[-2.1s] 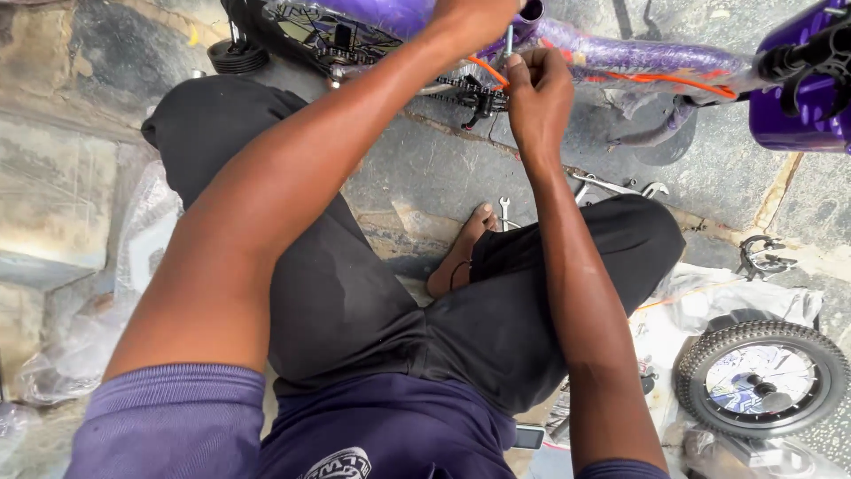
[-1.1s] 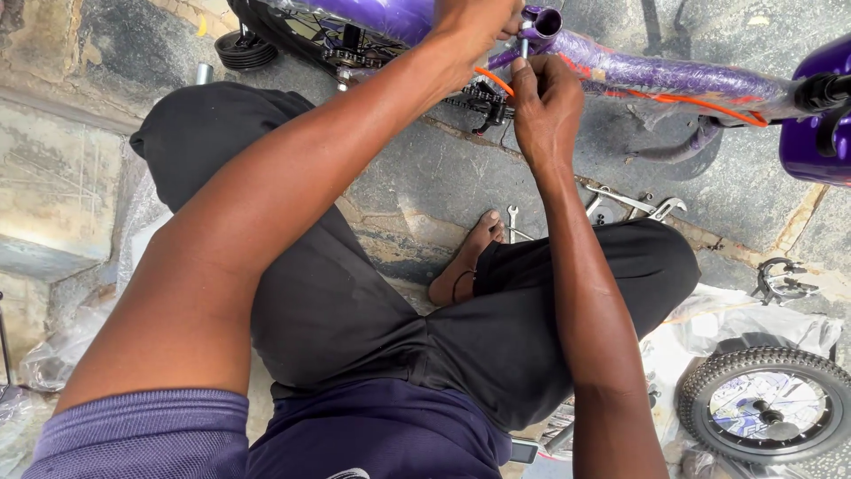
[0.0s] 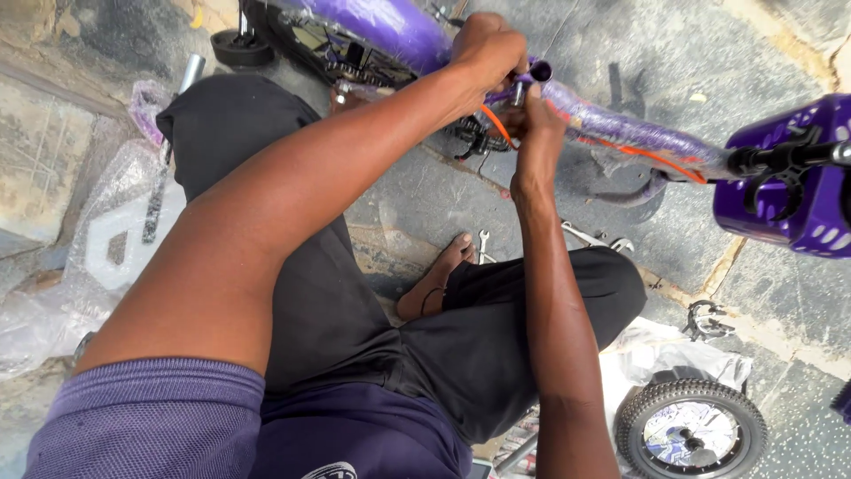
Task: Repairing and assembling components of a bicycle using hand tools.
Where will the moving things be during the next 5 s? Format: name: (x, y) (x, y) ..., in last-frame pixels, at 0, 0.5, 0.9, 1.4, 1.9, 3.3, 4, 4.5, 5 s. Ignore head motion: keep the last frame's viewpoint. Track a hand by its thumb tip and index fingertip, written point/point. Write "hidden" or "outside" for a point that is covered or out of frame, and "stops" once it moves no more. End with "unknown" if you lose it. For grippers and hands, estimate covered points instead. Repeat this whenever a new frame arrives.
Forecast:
silver bolt: (517, 92) (527, 82) (524, 88) (522, 82) hidden (546, 85) (564, 79) (569, 76) (589, 99)
left hand: (523, 61)/(514, 57) (529, 58)/(526, 51) (525, 58)/(524, 48) (527, 58)/(526, 51) (528, 58)/(527, 51) (540, 23)/(533, 28) (561, 51)/(552, 56) (564, 56)/(601, 14) (601, 53)/(606, 40)
right hand: (538, 86)/(512, 105) (538, 81)/(528, 98) (541, 85)/(515, 98) (522, 82)/(516, 99) (526, 80)/(519, 97) (539, 98)/(549, 111) (565, 92)/(575, 93) (580, 88)/(577, 100) (611, 124)/(606, 131)

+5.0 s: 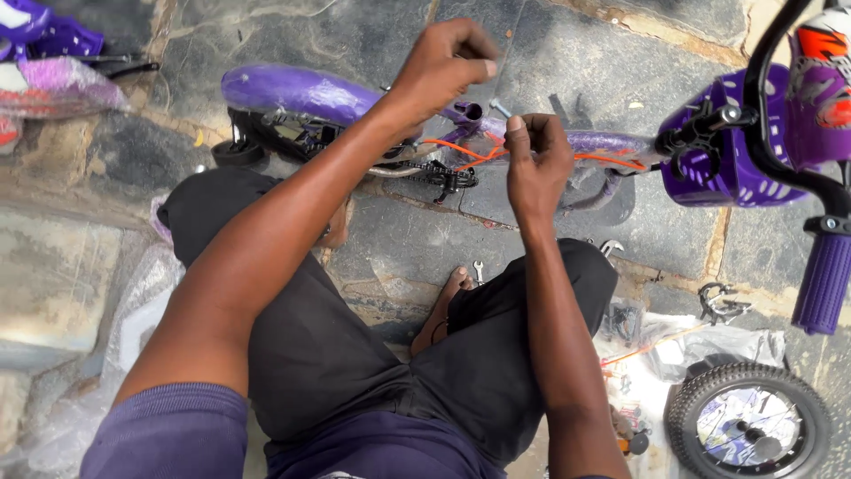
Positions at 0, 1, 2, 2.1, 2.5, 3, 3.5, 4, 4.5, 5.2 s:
silver bolt: (501, 110) (528, 269) (526, 246) stops
small open-ended spanner: (480, 275) (480, 275) (543, 286) (552, 287) (590, 293) (496, 185) (421, 167) (445, 165) (420, 162) (434, 160)
purple child's bicycle: (497, 136) (528, 159) (593, 142) (590, 145) (564, 158) (525, 147) (524, 131) (533, 135) (544, 133) (538, 121)
left hand: (490, 72)/(491, 61) (360, 109)/(361, 63) (412, 154)/(420, 107) (413, 159)/(419, 114) (397, 158)/(411, 112) (402, 161)/(428, 137) (404, 164)/(426, 102) (405, 150)/(432, 100) (410, 156)/(432, 87) (403, 158)/(413, 96)
right hand: (518, 124)/(520, 132) (533, 278)/(531, 292) (490, 257)/(497, 254) (496, 251)/(503, 250) (595, 302)/(593, 298) (506, 194)/(484, 210) (418, 182)/(417, 187) (436, 172)/(435, 181) (420, 174)/(417, 179) (432, 172)/(428, 178)

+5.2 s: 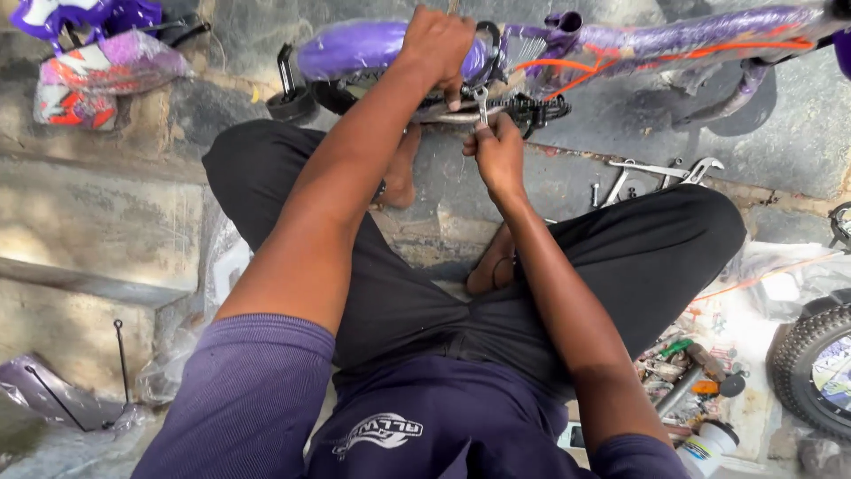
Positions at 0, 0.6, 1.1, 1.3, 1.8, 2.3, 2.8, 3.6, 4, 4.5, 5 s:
small open-ended spanner: (483, 109) (476, 114) (473, 107) (472, 107) (466, 121) (477, 119) (469, 117) (456, 113) (454, 110) (454, 115) (472, 111)
purple child's bicycle: (601, 47) (601, 46) (604, 54) (607, 55) (608, 56) (598, 58) (596, 57) (587, 55) stops
left hand: (450, 110)/(459, 39) (455, 106)/(459, 42) (447, 100)/(457, 55) (449, 103)/(457, 62) (453, 109)/(457, 68) (449, 96)/(457, 70) (453, 95)/(456, 64) (441, 97)/(450, 76) (442, 102)/(452, 71) (441, 104)/(447, 63) (441, 109)/(448, 64)
right hand: (481, 123)/(477, 130) (475, 130)/(474, 130) (458, 105)/(469, 98) (456, 103)/(462, 91) (459, 130)/(458, 142) (476, 125)/(474, 137) (467, 108)/(468, 120) (448, 118)/(462, 109) (442, 107)/(444, 97) (445, 111)/(451, 97) (471, 99)/(475, 78)

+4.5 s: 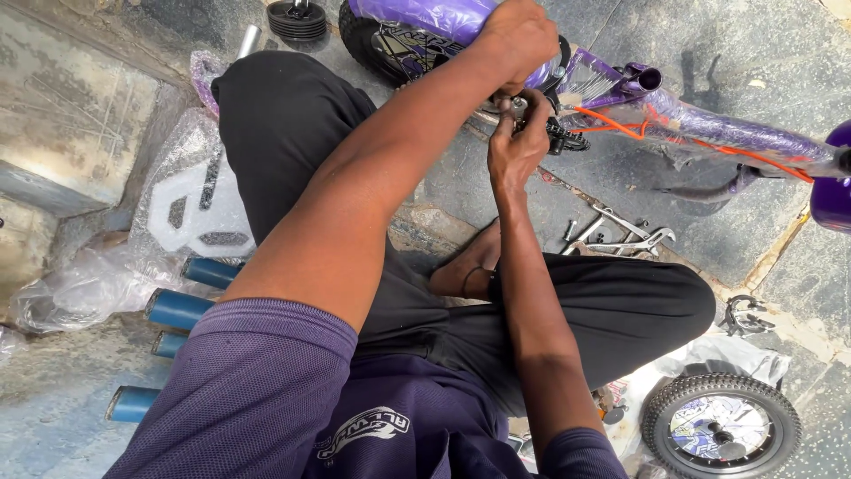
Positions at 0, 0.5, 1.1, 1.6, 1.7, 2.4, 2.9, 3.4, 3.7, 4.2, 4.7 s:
small open-ended spanner: (519, 113) (554, 126) (604, 133) (649, 140) (657, 108) (600, 98) (595, 103) (600, 95) (599, 83) (597, 98) (609, 98)
purple child's bicycle: (665, 113) (668, 116) (649, 101) (676, 90) (680, 89) (673, 92) stops
left hand: (500, 89)/(525, 47) (500, 95)/(528, 51) (508, 104)/(531, 50) (504, 63)/(534, 23) (504, 71)/(543, 17) (502, 80)/(546, 15) (504, 78)/(547, 14) (506, 72)/(549, 13) (505, 73)/(553, 12) (508, 73)/(553, 15) (506, 83)/(552, 17)
right hand: (511, 104)/(525, 92) (557, 111)/(575, 93) (682, 84)/(675, 109) (607, 125)/(616, 142) (611, 91)/(620, 98) (571, 92)/(589, 92) (573, 98)/(590, 96) (575, 99)/(590, 98) (583, 73)/(586, 105) (580, 88)/(583, 108) (580, 79)/(586, 115)

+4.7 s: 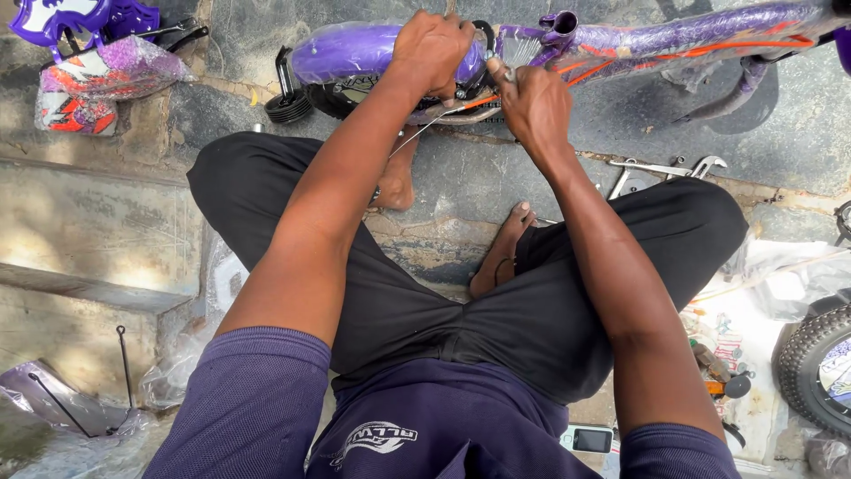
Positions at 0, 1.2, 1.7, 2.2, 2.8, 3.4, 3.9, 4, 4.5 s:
small open-ended spanner: (511, 76) (474, 80) (473, 81) (523, 90) (504, 162) (520, 170) stops
purple child's bicycle: (597, 45) (576, 50) (573, 41) (579, 39) (591, 22) (594, 40) stops
left hand: (446, 101)/(459, 31) (431, 103)/(445, 43) (429, 103)/(442, 39) (376, 52)/(372, 16) (477, 75)/(474, 26) (495, 76)/(488, 40) (499, 78)/(493, 39) (498, 78)/(493, 41) (479, 72)/(483, 47)
right hand: (498, 70)/(521, 96) (478, 80)/(503, 89) (478, 83)/(496, 85) (523, 93)/(521, 91) (514, 166)/(516, 157) (504, 71)/(506, 54) (532, 48)/(523, 39) (529, 46)/(520, 39) (526, 52)/(513, 56)

